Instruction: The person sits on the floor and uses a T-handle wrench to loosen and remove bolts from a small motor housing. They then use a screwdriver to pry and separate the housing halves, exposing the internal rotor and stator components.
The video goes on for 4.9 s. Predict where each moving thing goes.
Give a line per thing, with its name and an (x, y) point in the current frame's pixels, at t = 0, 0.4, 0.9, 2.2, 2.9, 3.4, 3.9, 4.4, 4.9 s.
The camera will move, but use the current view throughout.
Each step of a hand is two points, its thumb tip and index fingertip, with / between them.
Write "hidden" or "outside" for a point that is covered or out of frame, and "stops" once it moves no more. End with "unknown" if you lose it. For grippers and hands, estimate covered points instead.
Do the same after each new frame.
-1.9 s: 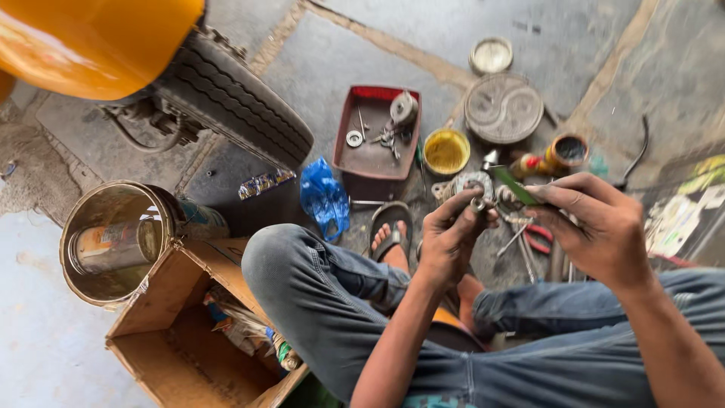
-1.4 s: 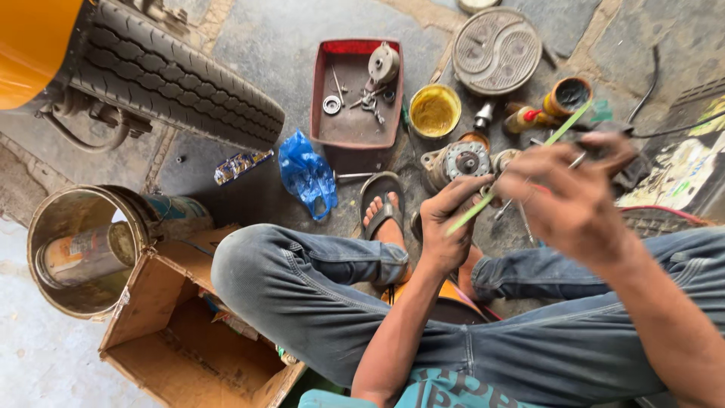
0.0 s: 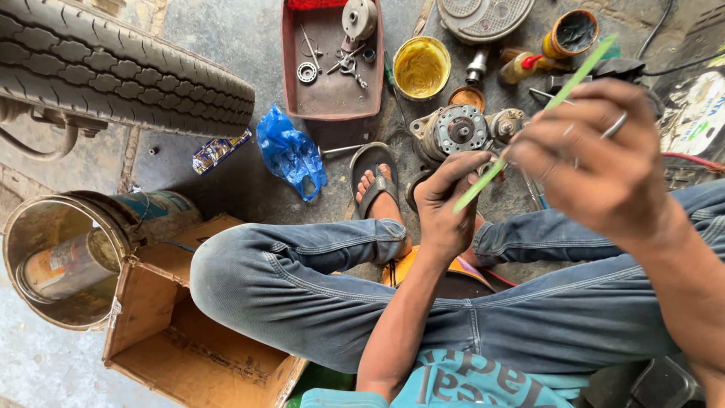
green hacksaw blade: (535, 122) (518, 137) (521, 136) (504, 156) (517, 147) (570, 110) (545, 164) (530, 196) (530, 196)
left hand: (478, 175)/(486, 158) (480, 171)/(488, 158) (478, 168)/(490, 151) (487, 171)/(498, 154) (487, 170)/(494, 158) (499, 191)/(506, 192) (487, 195)/(485, 194) (490, 193)/(487, 197) (492, 192)/(489, 196)
right hand: (516, 158)/(511, 155) (520, 153)/(514, 163) (511, 165)/(505, 162) (509, 164)/(502, 168) (518, 165)/(502, 158) (614, 158)/(602, 138) unknown

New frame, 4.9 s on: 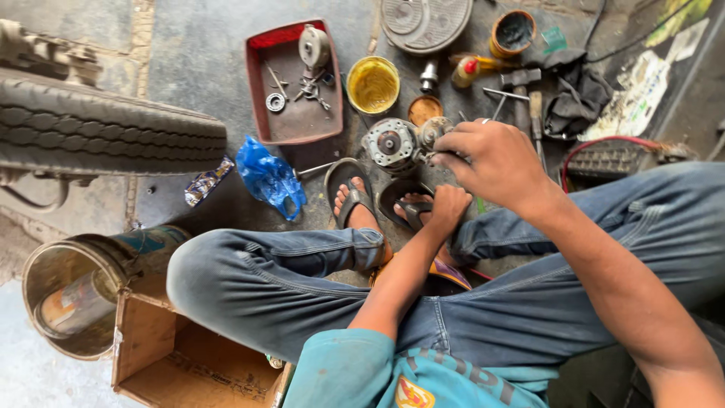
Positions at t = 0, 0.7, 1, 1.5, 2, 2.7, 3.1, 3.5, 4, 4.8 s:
T-handle wrench: (498, 110) (498, 110) (498, 110) (498, 110) (498, 110) (498, 110) (462, 120) (458, 135) stops
left hand: (465, 192)/(463, 197) (476, 188)/(475, 193) (485, 190)/(482, 195) (440, 193)/(444, 184) (440, 149)/(437, 135) (442, 125)/(444, 129) (436, 129)/(447, 134) (433, 142)/(443, 158) (429, 142)/(449, 157) (435, 141)/(446, 162)
right hand: (439, 159)/(444, 150) (440, 131)/(443, 120) (435, 138)/(434, 129) (440, 144)/(440, 125) (485, 94)/(481, 92) (462, 152)/(477, 118) (455, 154)/(467, 112) (499, 148)/(501, 137) (454, 182)/(453, 177) (432, 193)/(422, 169)

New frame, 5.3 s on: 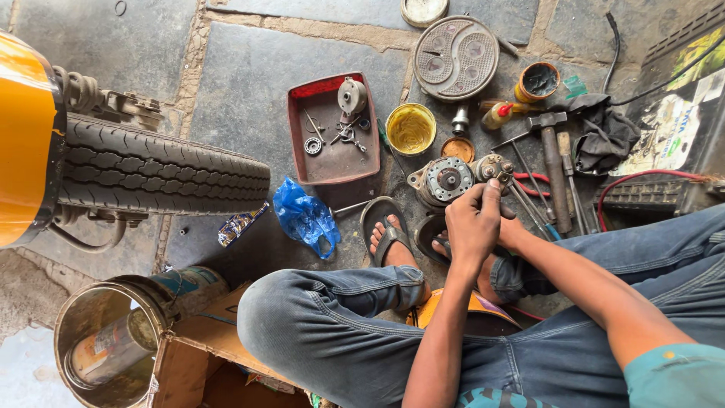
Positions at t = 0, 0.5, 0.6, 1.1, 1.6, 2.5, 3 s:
left hand: (494, 180)/(500, 195) (494, 181)/(501, 194) (494, 180)/(501, 194) (492, 179)/(493, 192) (496, 180)/(503, 187) (498, 187)/(497, 191) (505, 193)/(502, 194)
right hand: (464, 224)/(459, 204) (459, 225)/(457, 205) (459, 225)/(457, 203) (497, 185)/(510, 188) (531, 187)/(519, 177) (523, 221)/(516, 189) (526, 220)/(514, 190)

